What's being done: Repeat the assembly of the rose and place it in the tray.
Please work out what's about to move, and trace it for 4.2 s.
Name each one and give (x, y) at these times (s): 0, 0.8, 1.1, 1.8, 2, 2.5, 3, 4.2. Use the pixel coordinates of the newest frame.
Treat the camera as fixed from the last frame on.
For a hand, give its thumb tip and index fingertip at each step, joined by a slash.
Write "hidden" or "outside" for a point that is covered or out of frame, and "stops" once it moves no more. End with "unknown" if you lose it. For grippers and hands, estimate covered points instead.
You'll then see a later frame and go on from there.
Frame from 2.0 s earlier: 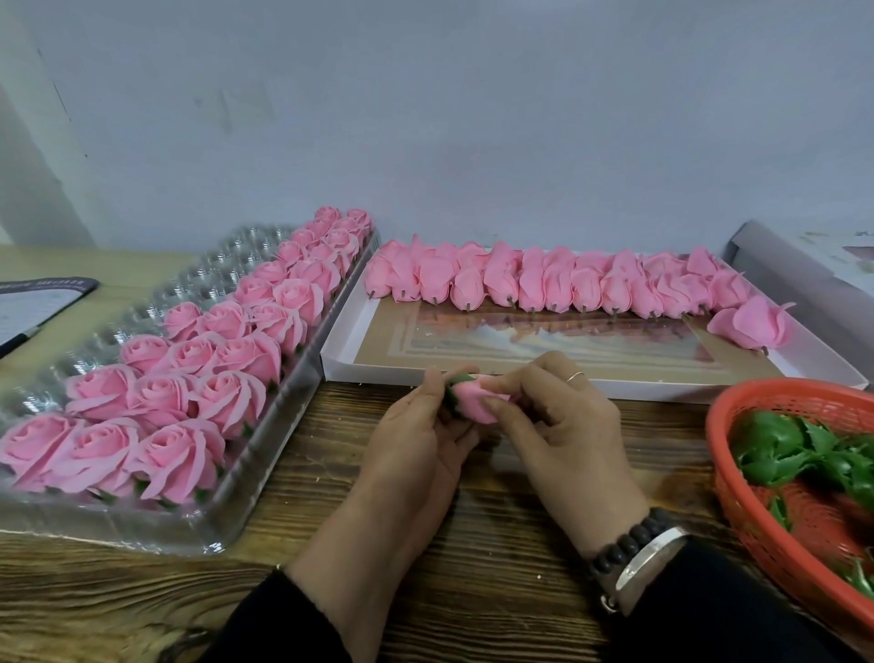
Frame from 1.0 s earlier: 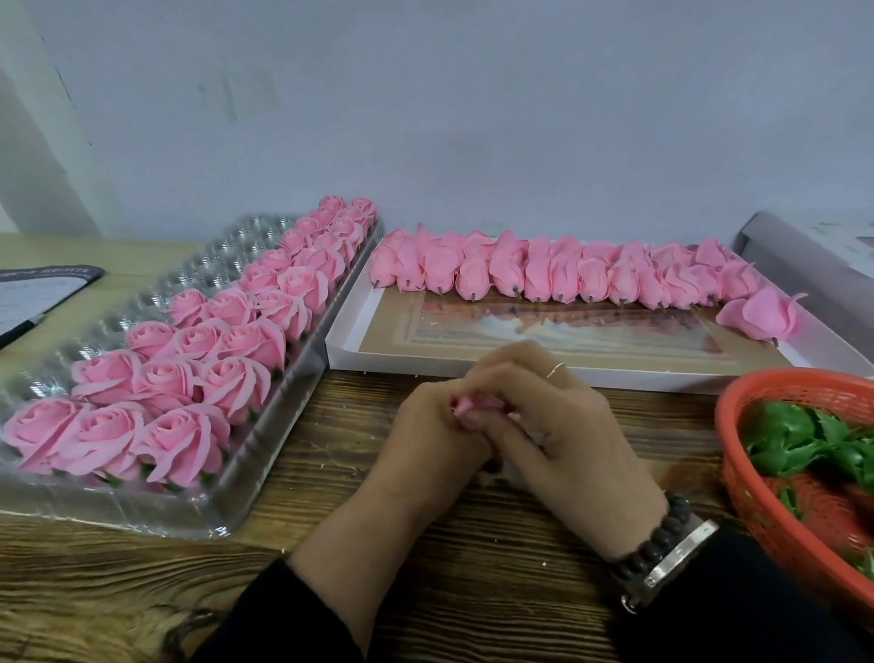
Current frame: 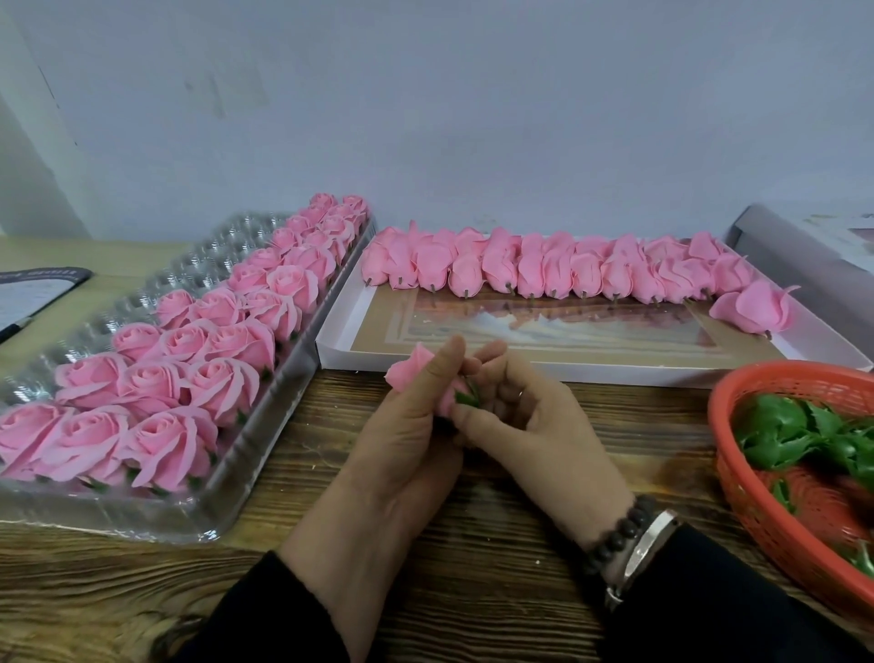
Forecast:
pink rose with green calyx: (429, 380) (428, 375) (426, 369) (473, 395) (467, 404) (482, 408) (497, 409) (492, 401)
left hand: (468, 342)/(512, 349) (501, 360)/(507, 362) (482, 371)/(484, 379) (513, 431)/(476, 339) (505, 425)/(480, 362) (525, 431)/(522, 424) (498, 407)/(530, 398) (520, 410)/(537, 412)
right hand: (433, 417)/(448, 392) (439, 419)/(460, 400) (465, 395)/(462, 363) (475, 398)/(465, 383) (449, 409)/(444, 402) (508, 354)/(465, 338) (442, 387)/(420, 377) (431, 401)/(425, 381)

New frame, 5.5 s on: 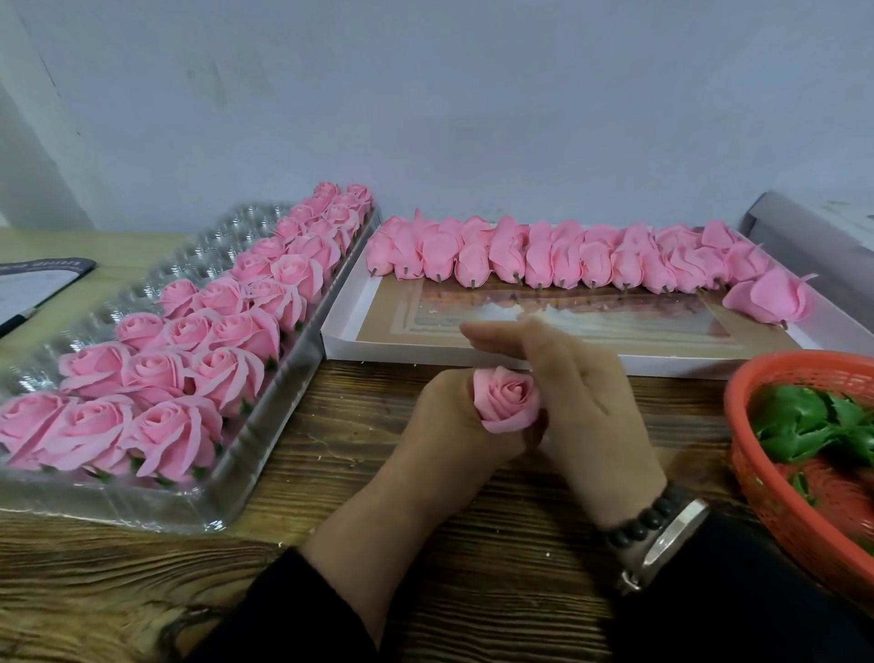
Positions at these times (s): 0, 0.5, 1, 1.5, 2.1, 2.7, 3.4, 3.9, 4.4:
left hand: (546, 420)/(549, 418) (536, 401)/(554, 415) (539, 410)/(564, 376) (548, 425)/(567, 395) (532, 397)/(555, 405) (552, 417)/(559, 422) (529, 414)/(552, 412) (535, 395)/(555, 416) (545, 437)/(549, 451)
right hand: (524, 323)/(460, 332) (444, 419)/(435, 349) (450, 370)/(427, 364) (449, 405)/(416, 364) (467, 367)/(434, 358) (538, 337)/(476, 321) (457, 398)/(418, 342) (487, 361)/(440, 356) (461, 399)/(425, 373)

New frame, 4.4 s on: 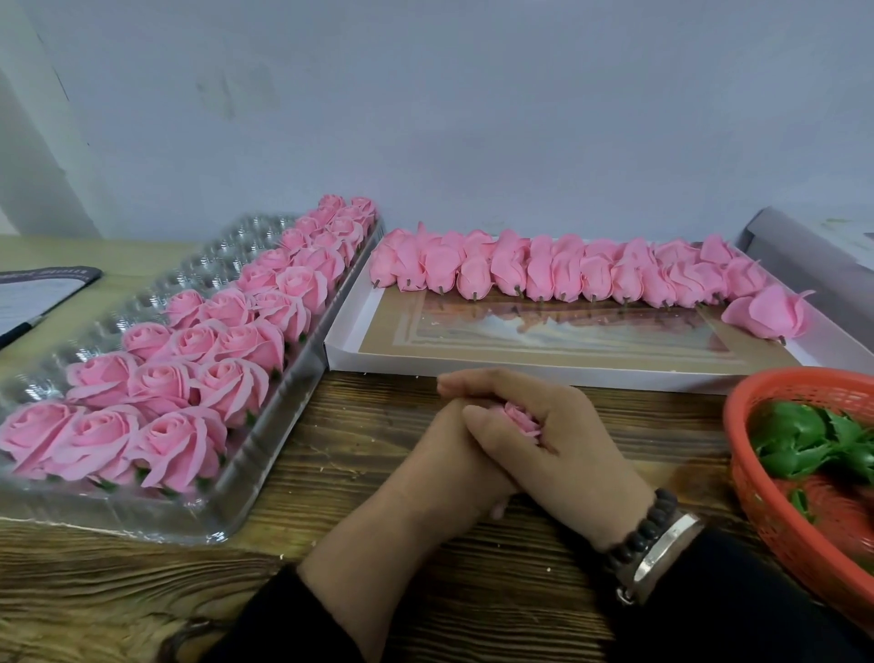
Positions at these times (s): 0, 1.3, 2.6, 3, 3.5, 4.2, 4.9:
pink rose with green calyx: (519, 420) (510, 427) (506, 424) (477, 401) (439, 373) (440, 376) (471, 367)
left hand: (546, 451)/(550, 466) (550, 445)/(550, 455) (544, 423)/(554, 431) (531, 425)/(547, 387) (516, 371)/(512, 378) (501, 363)/(498, 335) (520, 383)/(474, 315)
right hand: (463, 412)/(428, 386) (501, 365)/(457, 343) (509, 363)/(457, 353) (471, 409)/(416, 398) (509, 384)/(504, 346) (458, 420)/(463, 377) (475, 413)/(500, 380)

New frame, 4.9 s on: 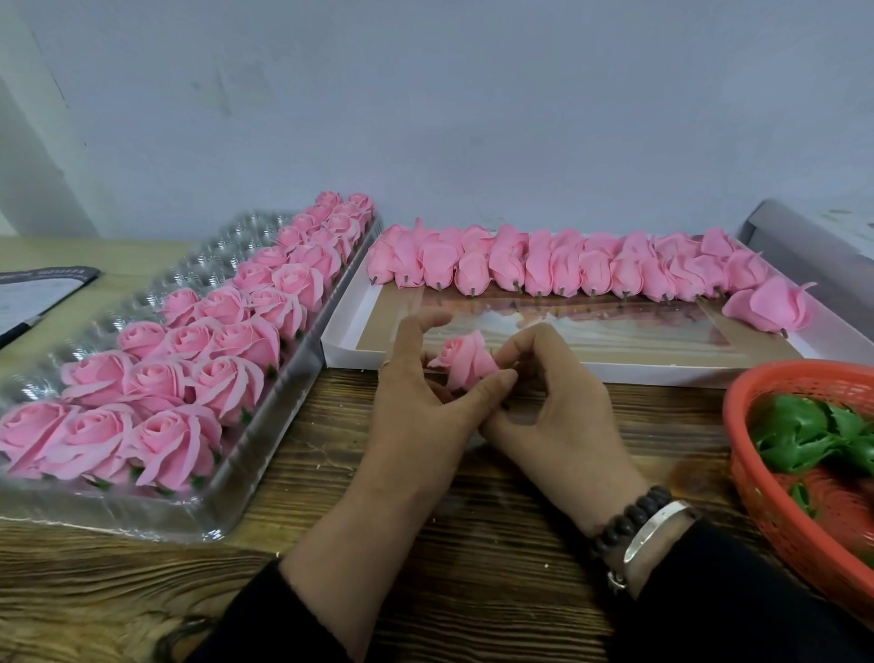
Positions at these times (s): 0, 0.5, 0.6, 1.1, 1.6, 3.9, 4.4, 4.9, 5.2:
pink rose with green calyx: (467, 362) (457, 379) (454, 375) (193, 162) (208, 251) hidden hidden (209, 279) (209, 279)
pink rose head: (767, 305) (767, 305) (767, 305) (767, 305) (767, 305) hidden hidden hidden (445, 345)
left hand: (516, 379)/(470, 311) (494, 389)/(479, 368) (498, 386)/(480, 368) (222, 178)/(209, 152) (224, 271)/(212, 250) unknown
right hand: (471, 409)/(496, 375) (465, 418)/(481, 381) (465, 415)/(479, 374) stops

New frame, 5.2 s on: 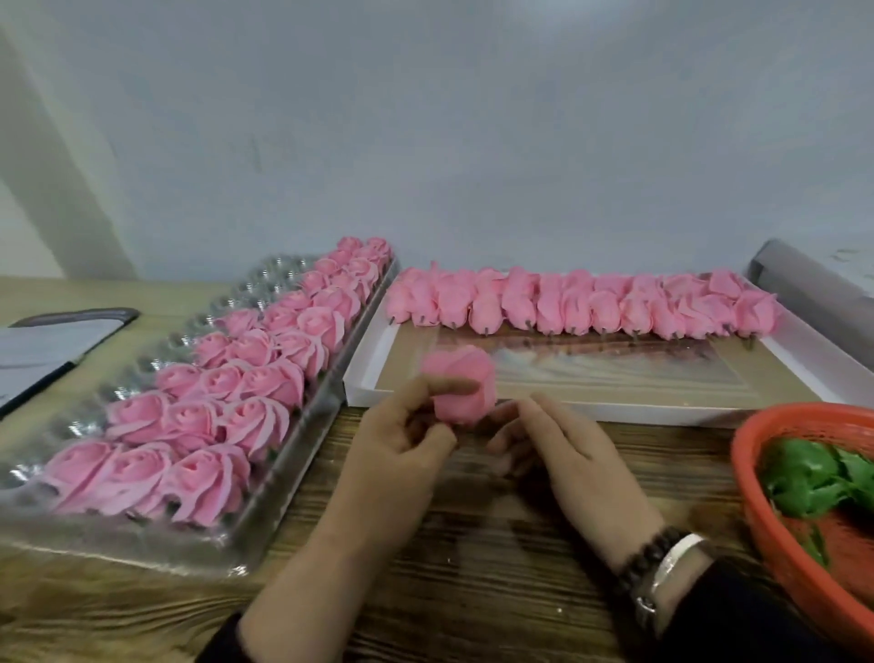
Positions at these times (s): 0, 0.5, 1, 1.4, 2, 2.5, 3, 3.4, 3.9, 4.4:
pink rose head: (459, 384) (519, 440) (531, 441) (518, 449) (492, 459) (457, 413) (449, 410) (448, 410) (437, 430) (418, 427)
left hand: (454, 421)/(491, 392) (508, 463)/(564, 456) (547, 467)/(492, 421) (553, 524)/(533, 408) (542, 505)/(541, 501) (521, 445)/(503, 421) (514, 443)/(500, 432) (503, 432)/(507, 420) (482, 412)/(490, 423) (458, 395)/(461, 415)
right hand: (514, 400)/(487, 423) (498, 420)/(504, 380) (518, 399)/(511, 394) (498, 409)/(486, 408) (478, 414)/(450, 423) (477, 425)/(488, 432) (502, 418)/(494, 409) (458, 456)/(461, 449) (444, 471)/(452, 493) (442, 461)/(468, 446)

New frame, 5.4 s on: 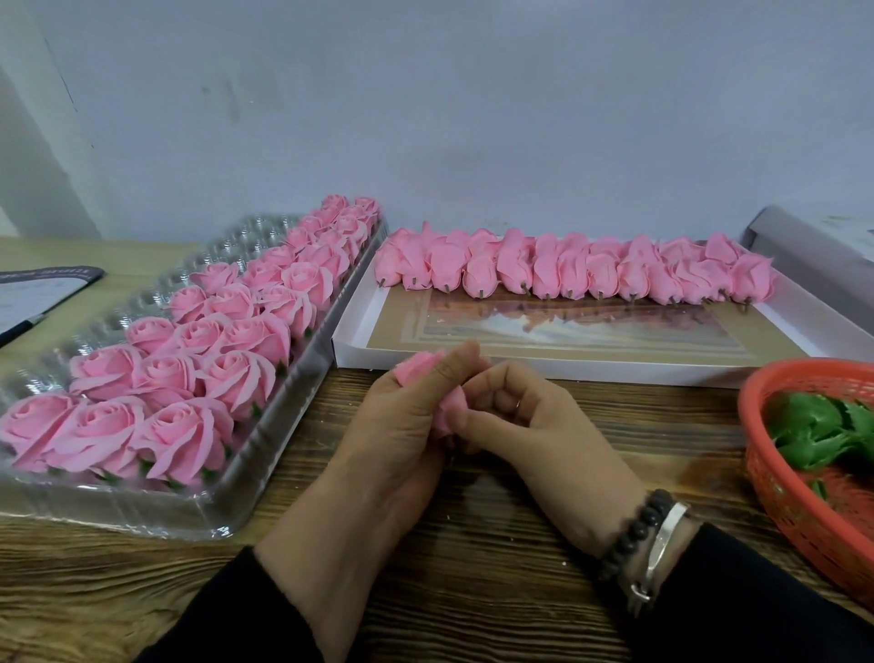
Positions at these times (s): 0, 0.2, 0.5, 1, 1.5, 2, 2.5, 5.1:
pink rose head: (433, 388) (413, 363) (466, 391) (478, 403) (418, 365) (438, 381) (424, 363) hidden
green plastic calyx: (818, 488) (818, 488) (818, 488) (818, 488) (818, 488) (818, 488) (818, 488) (562, 385)
left hand: (487, 358)/(495, 375) (478, 364)/(450, 369) (505, 412)/(474, 288) (502, 430)/(512, 402) (490, 350)/(496, 337) (486, 351)/(495, 378) (485, 375)/(457, 378) (540, 366)/(613, 370)
right hand: (440, 420)/(448, 405) (481, 384)/(483, 365) (454, 416)/(438, 352) (458, 412)/(457, 399) (440, 427)/(455, 376) (441, 415)/(435, 416) (467, 391)/(477, 355) (497, 398)/(495, 383)

